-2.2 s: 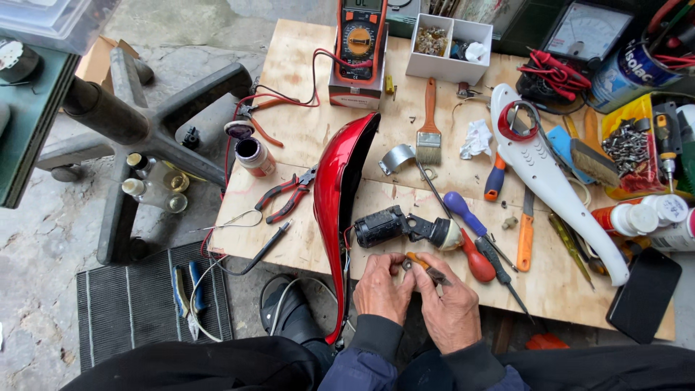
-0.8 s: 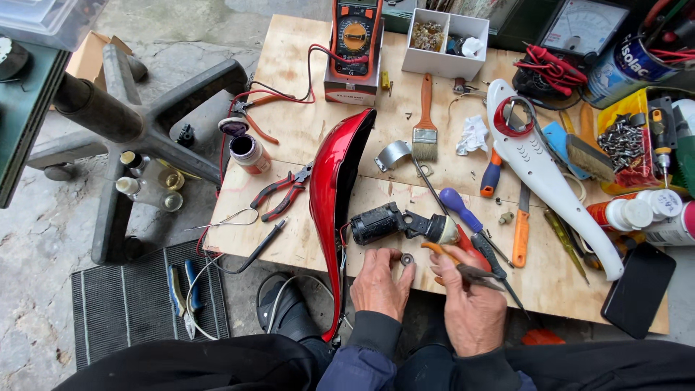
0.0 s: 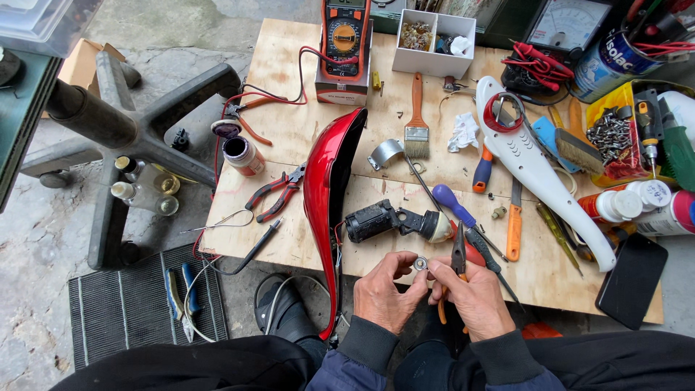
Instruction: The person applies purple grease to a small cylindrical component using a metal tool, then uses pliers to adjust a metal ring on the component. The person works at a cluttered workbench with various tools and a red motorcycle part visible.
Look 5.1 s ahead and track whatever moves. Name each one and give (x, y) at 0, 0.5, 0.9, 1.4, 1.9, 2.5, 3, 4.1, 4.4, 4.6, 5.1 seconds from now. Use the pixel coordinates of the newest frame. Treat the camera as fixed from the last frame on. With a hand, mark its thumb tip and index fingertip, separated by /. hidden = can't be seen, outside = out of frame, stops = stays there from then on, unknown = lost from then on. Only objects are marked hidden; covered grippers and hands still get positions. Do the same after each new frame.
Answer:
orange-handled long-nose pliers: (458, 266) (460, 266) (459, 265) (455, 265) (471, 249) (458, 266) (444, 273) (445, 267) (446, 267) (429, 269) (434, 267)
small round metal ring component: (420, 264) (421, 264) (422, 262) (418, 263) (408, 257) (402, 258) stops
left hand: (421, 273)/(413, 259) (423, 274)/(418, 260) (425, 273)/(417, 257) (414, 266)/(411, 256) (404, 258)/(406, 251) (407, 264)/(393, 257) stops
right hand: (432, 263)/(426, 266) (433, 266)/(428, 272) (433, 264)/(429, 275) (429, 266)/(425, 272) (454, 246)/(450, 240) (439, 261)/(439, 251) (431, 269)/(432, 263) (427, 257)/(430, 245) (427, 257)/(430, 249) (413, 266)/(417, 257) (419, 260)/(419, 253)

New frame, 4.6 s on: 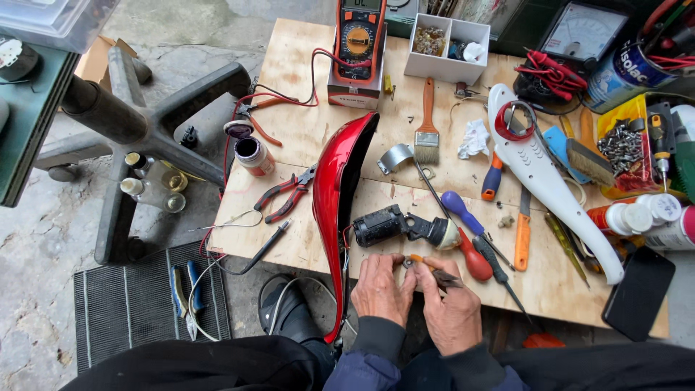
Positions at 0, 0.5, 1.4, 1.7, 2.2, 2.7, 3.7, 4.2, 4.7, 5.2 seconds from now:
orange-handled long-nose pliers: (438, 275) (443, 273) (445, 275) (436, 276) (443, 277) (461, 272) (447, 276) (443, 270) (448, 274) (440, 271)
right hand: (421, 271)/(425, 262) (428, 266)/(427, 259) (427, 272)/(430, 261) (420, 272)/(422, 263) (426, 271)/(426, 260) (445, 264)/(445, 255) (427, 266)/(430, 253) stops

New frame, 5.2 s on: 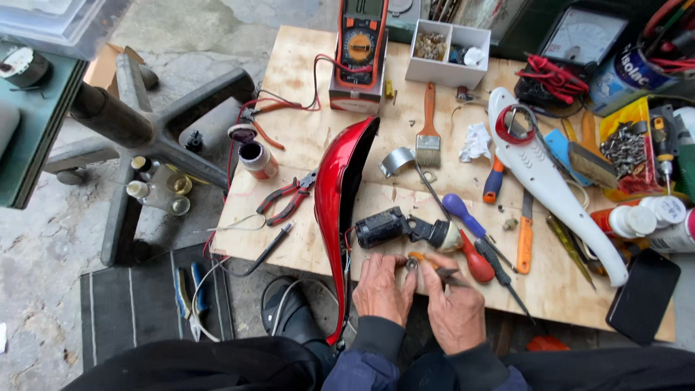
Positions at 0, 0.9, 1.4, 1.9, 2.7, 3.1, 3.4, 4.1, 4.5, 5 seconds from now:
orange-handled long-nose pliers: (441, 273) (442, 277) (441, 276) (447, 277) (447, 277) (448, 277) (447, 277) (479, 270) (478, 276) (464, 301)
small round metal ring component: (410, 264) (410, 263) (409, 262) (409, 261) (410, 261) (409, 259) (409, 259) (408, 257) (439, 272) (432, 283)
left hand: (411, 274)/(402, 265) (410, 272)/(402, 263) (410, 270)/(403, 261) (412, 267)/(399, 261) (415, 269)/(398, 258) (411, 264)/(399, 260) (411, 265)/(399, 260) (410, 263)/(402, 256) (446, 284)/(435, 263) (431, 282)/(425, 258)
right hand: (427, 269)/(427, 257) (430, 273)/(424, 259) (426, 272)/(427, 258) (429, 271)/(430, 257) (430, 272)/(431, 259) (430, 269)/(429, 253) (430, 268)/(431, 253) (463, 265)/(449, 265) (453, 270)/(444, 263) (435, 297)/(426, 268)

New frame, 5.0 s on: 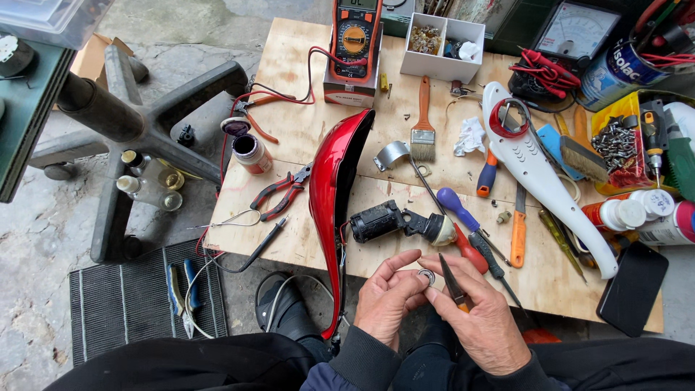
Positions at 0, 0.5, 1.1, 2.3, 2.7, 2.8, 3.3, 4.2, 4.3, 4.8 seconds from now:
orange-handled long-nose pliers: (457, 295) (457, 298) (462, 299) (458, 308) (479, 286) (478, 285) (479, 277) (476, 278) (473, 277) (470, 278)
left hand: (425, 277)/(419, 253) (422, 275)/(412, 253) (428, 283)/(421, 258) (420, 280)/(411, 249) (430, 278)/(417, 253) (430, 276)/(417, 254) (426, 276)/(429, 264) (425, 278)/(426, 265) (421, 275)/(423, 263) (420, 272)/(420, 259)
right hand: (429, 291)/(420, 263) (429, 296)/(424, 262) (429, 295)/(427, 270) (422, 298)/(425, 265) (445, 278)/(434, 272) (444, 277)/(432, 267) (446, 271)/(441, 273) (445, 270)/(439, 276) (443, 272)/(436, 274) (438, 276)/(432, 273)

